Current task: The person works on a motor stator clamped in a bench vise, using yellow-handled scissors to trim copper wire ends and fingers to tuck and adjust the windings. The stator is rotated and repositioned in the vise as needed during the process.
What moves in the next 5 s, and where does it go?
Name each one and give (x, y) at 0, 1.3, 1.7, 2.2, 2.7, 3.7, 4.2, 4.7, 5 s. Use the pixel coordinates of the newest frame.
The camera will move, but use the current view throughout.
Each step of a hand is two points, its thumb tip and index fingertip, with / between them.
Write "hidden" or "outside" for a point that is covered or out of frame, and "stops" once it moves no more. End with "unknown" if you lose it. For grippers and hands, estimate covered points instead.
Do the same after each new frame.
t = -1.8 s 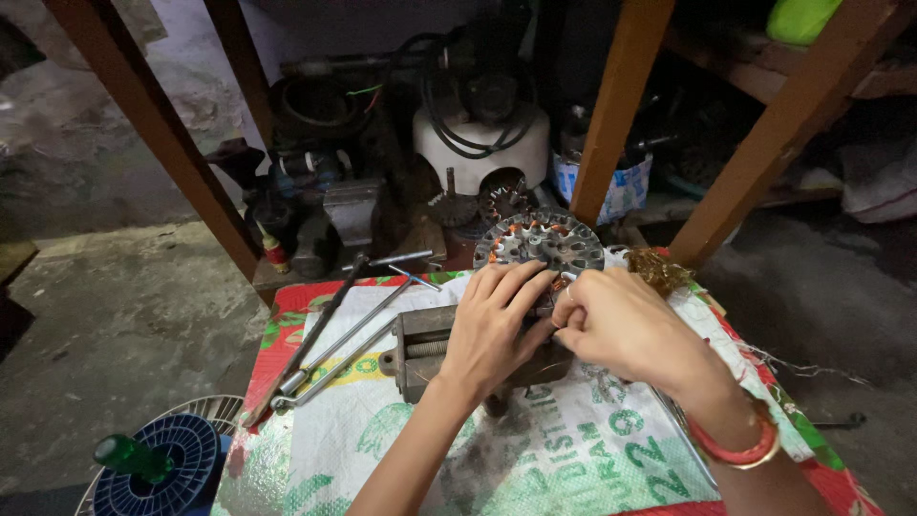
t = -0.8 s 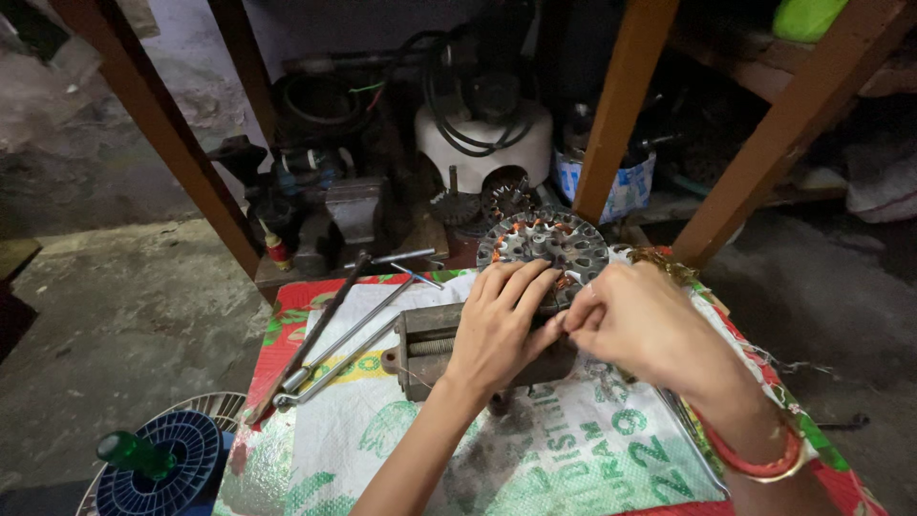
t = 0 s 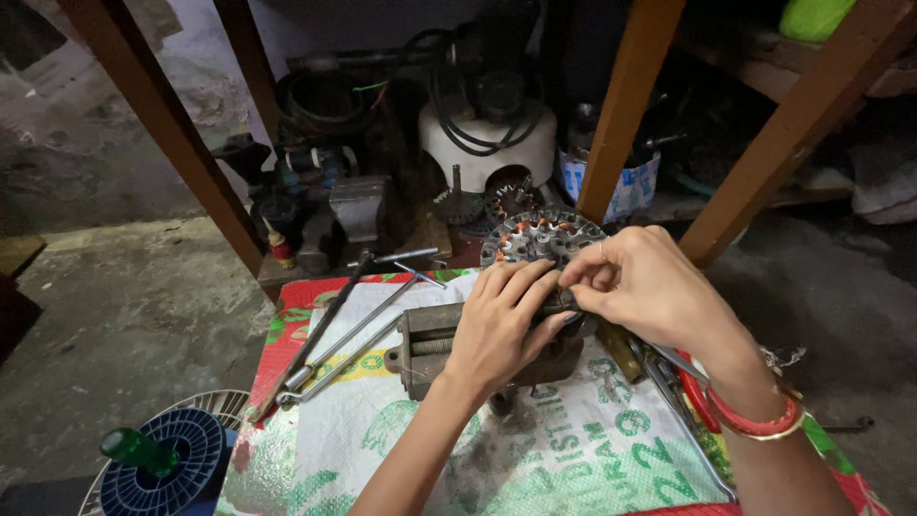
yellow-handled scissors: (662, 350) (662, 350) (662, 350) (662, 350) (662, 350) (662, 350) (618, 310) (763, 148) (735, 149)
thin copper wire strand: (565, 287) (583, 306) (593, 315) (603, 316) (600, 317) (594, 327) stops
left hand: (569, 319)/(556, 269) (552, 316)/(566, 273) (549, 311)/(567, 273) (541, 314)/(563, 273) (545, 313)/(564, 273) (553, 332)/(546, 272) (551, 328)/(548, 272) (564, 324)/(553, 273) (550, 320)/(553, 273)
right hand: (581, 287)/(571, 272) (589, 270)/(584, 260) (613, 281)/(605, 258) (619, 275)/(624, 269) (615, 303)/(614, 296) (618, 263)/(616, 245) (631, 325)/(644, 312) (749, 157)/(740, 169) (709, 150)/(693, 165)

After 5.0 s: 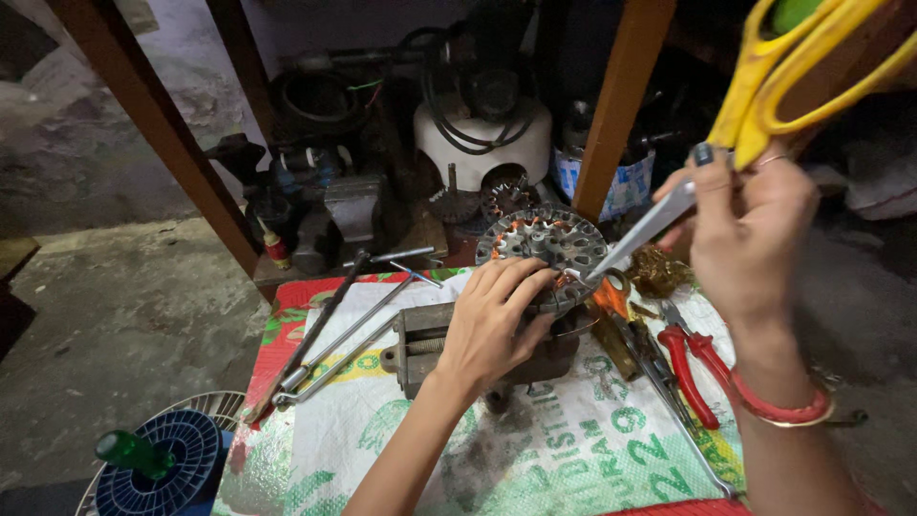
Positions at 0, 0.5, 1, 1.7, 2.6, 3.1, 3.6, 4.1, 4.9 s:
yellow-handled scissors: (728, 146) (673, 158) (657, 167) (684, 166) (747, 285) (732, 282) (725, 201) (755, 201) (625, 289)
right hand: (703, 148)/(688, 163) (645, 173)/(638, 180) (643, 187)/(633, 173) (608, 201)/(605, 206) (644, 250)/(614, 274) (615, 245)/(607, 274) (616, 224)/(610, 260) (635, 215)/(625, 253) (670, 296)/(662, 285)

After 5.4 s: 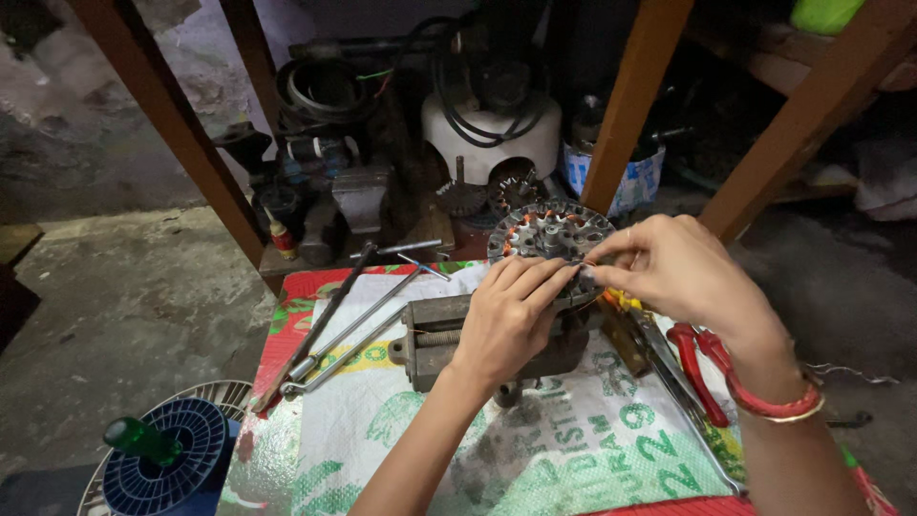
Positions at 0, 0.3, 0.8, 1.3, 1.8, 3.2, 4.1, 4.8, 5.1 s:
thin copper wire strand: hidden hidden hidden (602, 324) (617, 318) (575, 312) (564, 315) (555, 314) (557, 303)
left hand: (552, 303)/(572, 264) (552, 306)/(573, 268) (550, 305)/(574, 268) (551, 310)/(572, 270) (552, 313)/(573, 273) (545, 316)/(564, 263) (544, 316)/(563, 255) (543, 345)/(530, 335) (543, 308)/(536, 311)
right hand: (599, 271)/(602, 255) (602, 258)/(599, 244) (611, 263)/(613, 273) (628, 250)/(610, 279) (622, 251)/(625, 282) (610, 336)/(617, 332) (591, 343)/(568, 315) (590, 343)/(570, 322) (590, 342)/(578, 325)

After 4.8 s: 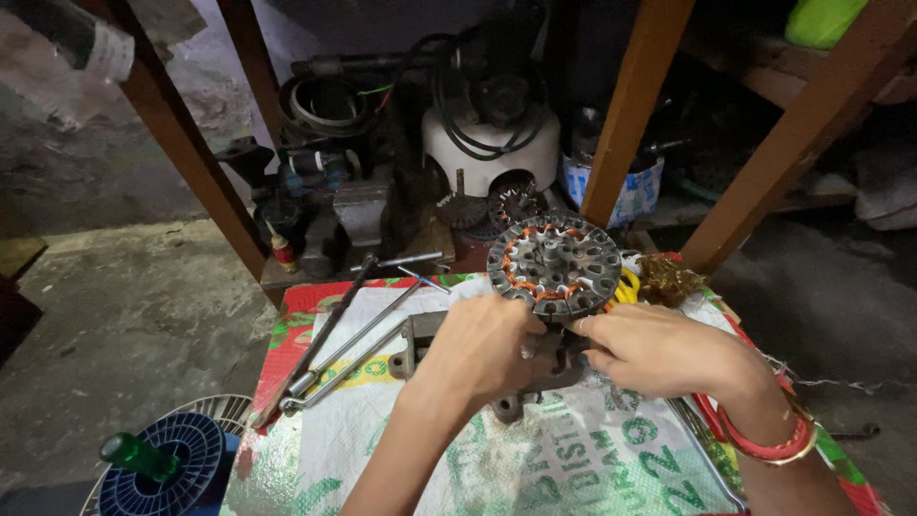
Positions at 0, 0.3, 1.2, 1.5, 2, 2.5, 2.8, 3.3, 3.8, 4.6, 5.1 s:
thin copper wire strand: (556, 325) (558, 315) (560, 303) (564, 292) (560, 286) (564, 273) (557, 279) (543, 267) (536, 265) (544, 273) (521, 282)
left hand: (545, 357)/(531, 347) (544, 320)/(537, 323) (555, 317)/(547, 317) (561, 300)/(554, 292) (559, 293)/(553, 288) (548, 337)/(551, 336) (535, 362)/(544, 358) (429, 405)/(436, 404) (218, 380)/(230, 395) (621, 286)/(626, 331) (525, 290)/(535, 318)
right hand: (592, 355)/(571, 333) (592, 354)/(580, 336) (597, 348)/(574, 321) (602, 322)/(585, 293) (576, 293)/(559, 275) (572, 260)/(563, 250) (563, 265)/(557, 256) (558, 266)/(553, 254) (551, 264)/(545, 254) (546, 266)/(541, 254) (545, 285)/(522, 271)

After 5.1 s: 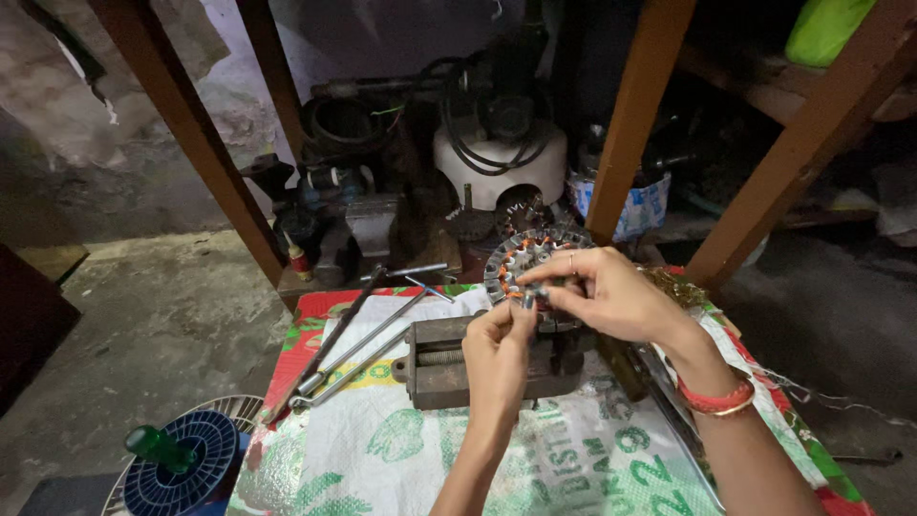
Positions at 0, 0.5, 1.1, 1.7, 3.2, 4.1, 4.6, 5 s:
thin copper wire strand: (524, 292) (535, 280) (544, 264) (516, 300) (553, 276) (536, 333) (560, 254) (567, 232)
left hand: (528, 300)/(538, 328) (496, 331)/(501, 352) (413, 315)/(423, 323) (500, 304)/(504, 317) (427, 339)/(425, 346) (528, 311)/(531, 324) (401, 336)/(413, 338) (505, 327)/(520, 336)
right hand: (548, 296)/(526, 282) (563, 246)/(546, 261) (566, 251)/(549, 259) (533, 312)/(535, 328) (586, 272)/(567, 273) (549, 314)/(520, 307) (575, 250)/(567, 268) (587, 256)/(573, 275)

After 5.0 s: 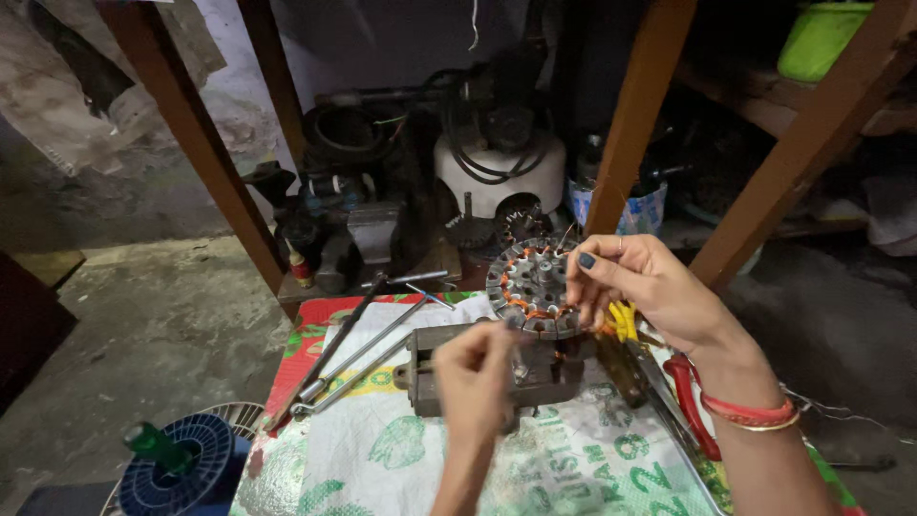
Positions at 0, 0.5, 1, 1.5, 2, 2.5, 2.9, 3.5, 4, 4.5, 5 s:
thin copper wire strand: (566, 241) (604, 265) (580, 305) (565, 309) (561, 322) (558, 320) (551, 320) (551, 319) (555, 289) (562, 285) (565, 281)
left hand: (504, 334)/(519, 343) (226, 382)/(221, 357) (524, 343)/(505, 307) (559, 402)/(574, 382) (550, 356)/(546, 337) (544, 314)/(558, 282) (539, 311)/(564, 274) (541, 336)/(560, 281) (546, 327)/(551, 282) (546, 333)/(552, 282) (550, 335)/(553, 277)
right hand: (585, 264)/(572, 283) (608, 265)/(601, 260) (591, 305)/(577, 332) (564, 291)/(540, 323) (567, 315)/(554, 304) (561, 328)/(557, 320) (559, 335)/(552, 320) (557, 322)/(552, 312) (557, 287)/(558, 284) (568, 288)/(567, 282) (568, 284)/(571, 276)

